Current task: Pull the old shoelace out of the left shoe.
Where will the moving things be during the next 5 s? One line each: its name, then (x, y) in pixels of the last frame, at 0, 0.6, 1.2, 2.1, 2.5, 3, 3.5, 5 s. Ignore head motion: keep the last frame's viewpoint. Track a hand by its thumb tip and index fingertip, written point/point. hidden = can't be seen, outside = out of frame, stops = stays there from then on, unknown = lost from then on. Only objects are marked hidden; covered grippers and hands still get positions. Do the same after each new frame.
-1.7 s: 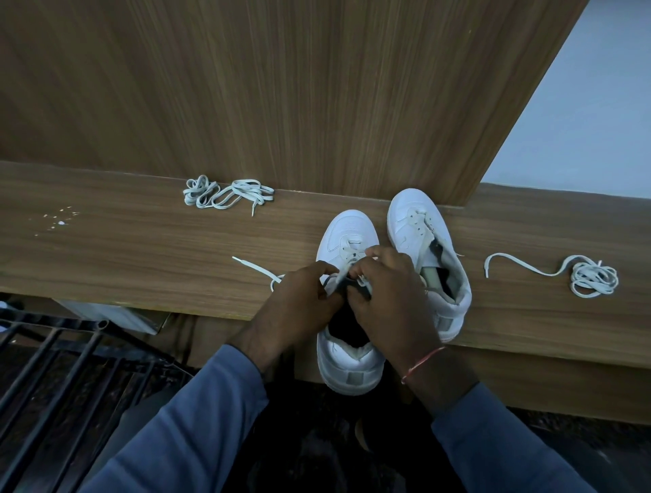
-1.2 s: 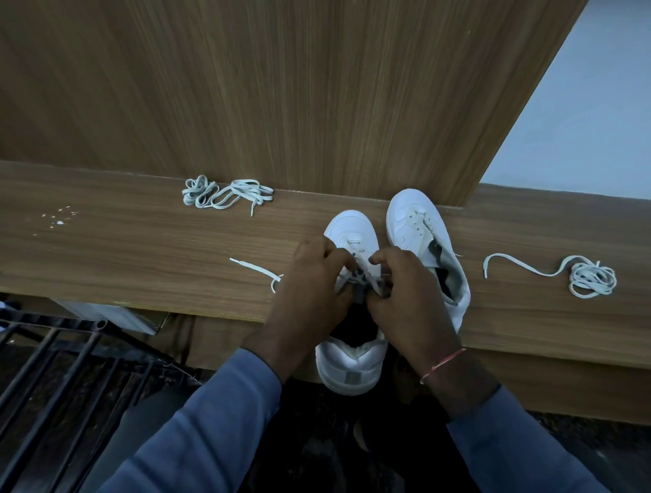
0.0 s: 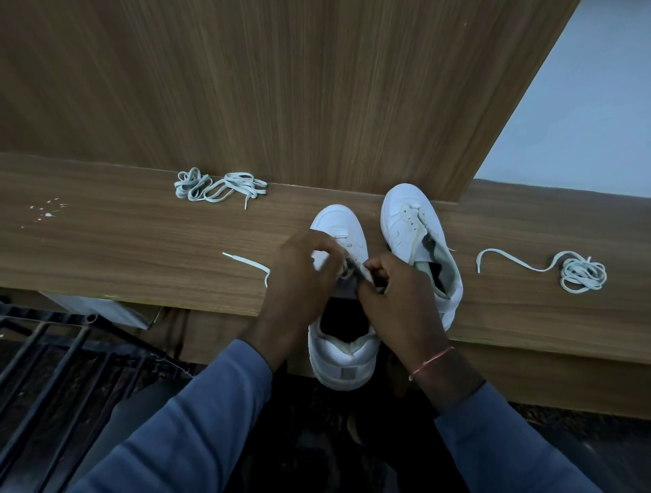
left hand: (335, 245)/(336, 253) (347, 265)/(353, 269) (345, 276)/(341, 272) (333, 282)/(324, 273) (326, 279)/(321, 275) (329, 262)/(325, 267) (330, 260)/(329, 264) (335, 262)/(339, 263)
right hand: (362, 277)/(359, 272) (357, 276)/(356, 275) (355, 277)/(354, 277) (365, 276)/(360, 248) (361, 281)/(351, 265) (341, 273)/(349, 274) (356, 231)/(359, 237) (362, 235)/(354, 243)

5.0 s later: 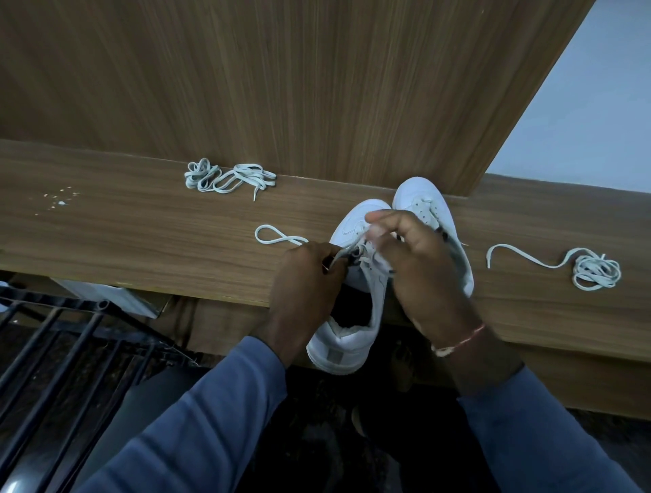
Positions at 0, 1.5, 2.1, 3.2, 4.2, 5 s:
white shoelace: (362, 244) (355, 259) (315, 244) (342, 256) (347, 256) (349, 250)
left hand: (344, 253)/(348, 255) (347, 268)/(355, 255) (281, 218)/(287, 222) (324, 260)/(304, 281) (334, 272)/(338, 275) (334, 275)/(340, 280)
right hand: (373, 226)/(364, 233) (358, 280)/(358, 251) (368, 288)/(367, 270) (382, 273)/(381, 284) (359, 264)/(359, 269) (374, 226)/(379, 249)

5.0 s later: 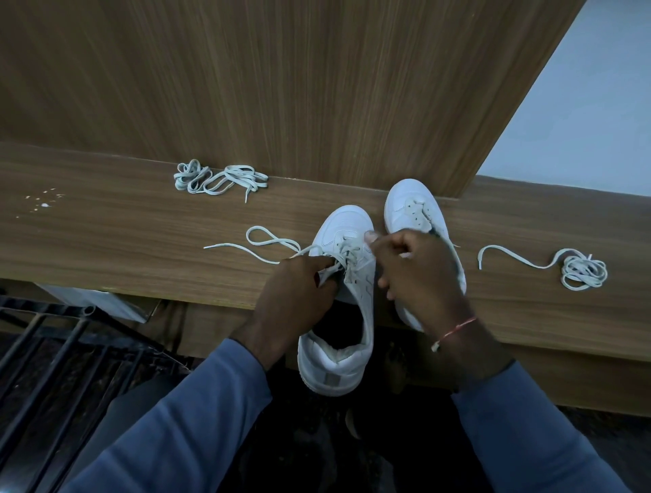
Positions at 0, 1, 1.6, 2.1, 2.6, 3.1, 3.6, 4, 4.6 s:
white shoelace: (343, 253) (329, 251) (338, 258) (339, 254) (376, 245) (366, 252) (348, 255) (351, 259) (374, 251)
left hand: (328, 278)/(334, 283) (330, 282)/(335, 279) (332, 279)/(338, 272) (332, 282)/(338, 274) (332, 283)/(337, 274) (333, 282)/(344, 268) (333, 277)/(347, 258) (336, 277)/(346, 264) (343, 280)/(339, 271)
right hand: (367, 229)/(372, 251) (374, 243)/(376, 231) (348, 259)/(358, 278) (352, 258)/(357, 280) (410, 205)/(400, 221) (400, 229)/(389, 232) (361, 259)/(356, 223) (361, 238)/(364, 245) (382, 237)/(377, 218)

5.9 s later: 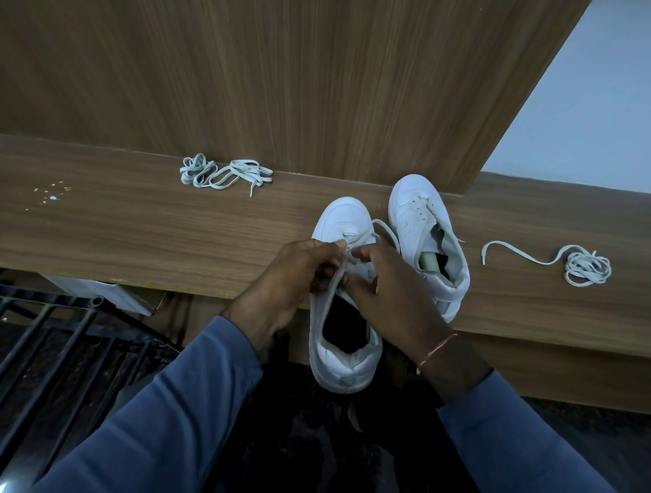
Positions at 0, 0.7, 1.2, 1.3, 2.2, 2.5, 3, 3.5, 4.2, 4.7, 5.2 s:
white shoelace: (361, 236) (349, 243) (336, 243) (337, 244) (306, 251) (337, 254) (295, 252) (275, 255) (275, 255) (346, 254) (382, 252)
left hand: (344, 243)/(339, 256) (348, 256)/(333, 276) (352, 252)/(336, 268) (351, 257)/(336, 273) (291, 210)/(303, 223) (350, 260)/(322, 280) (269, 194)/(270, 214) (353, 298)/(343, 246) (329, 276)/(331, 269) (330, 274)/(338, 259) (336, 275)/(346, 252)
right hand: (344, 275)/(352, 251) (340, 276)/(350, 255) (337, 279)/(348, 260) (338, 279)/(349, 260) (336, 280)/(349, 256) (340, 280)/(352, 259) (335, 281)/(350, 256) (342, 306)/(353, 258) (353, 288)/(368, 280) (364, 248)/(373, 230) (405, 229)/(396, 209)

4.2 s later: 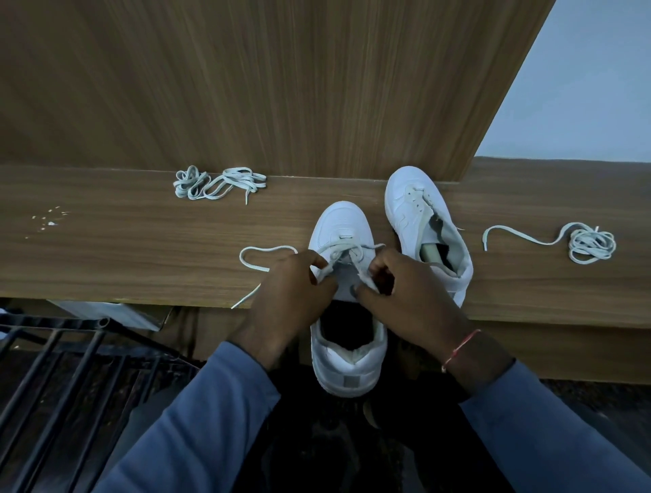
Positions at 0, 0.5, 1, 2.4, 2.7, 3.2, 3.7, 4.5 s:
white shoelace: (305, 253) (344, 252) (380, 247) (346, 245) (352, 242) (351, 244) (343, 244) (347, 249)
left hand: (330, 276)/(331, 269) (330, 274)/(337, 258) (337, 274)/(344, 251) (331, 269)/(341, 252) (349, 253)/(342, 247) (341, 256)/(338, 238) (317, 246)/(325, 236) (355, 259)/(348, 256)
right hand: (355, 286)/(369, 276) (361, 245)/(369, 226) (401, 222)/(389, 202) (366, 269)/(361, 266) (370, 266)/(363, 268) (364, 266)/(366, 271) (362, 268)/(363, 265) (359, 271)/(361, 270)

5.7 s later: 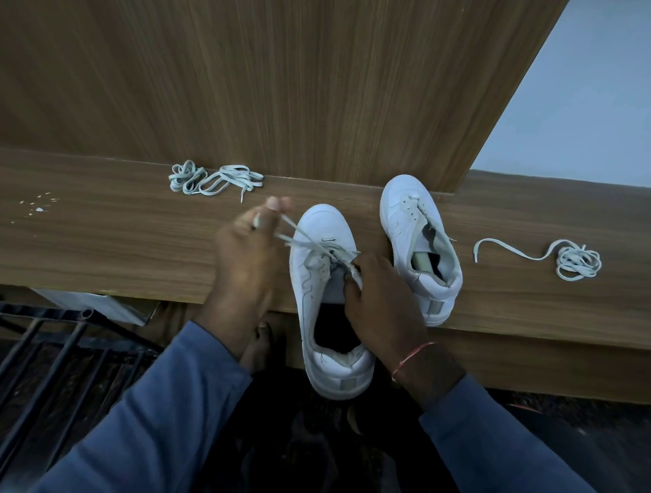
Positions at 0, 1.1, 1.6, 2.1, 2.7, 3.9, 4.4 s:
white shoelace: (302, 239) (283, 252) (332, 257) (260, 270) (231, 268) (325, 264) (318, 258)
left hand: (279, 200)/(294, 209) (252, 211)/(236, 213) (324, 278)/(313, 289) (201, 207)/(216, 215) (308, 274)/(306, 273) (316, 270)/(323, 260) (318, 269)/(324, 259)
right hand: (348, 275)/(351, 265) (349, 277)/(352, 263) (348, 276)/(352, 263) (348, 276)/(351, 264) (362, 276)/(355, 260) (335, 272)/(345, 276) (338, 251)/(329, 265)

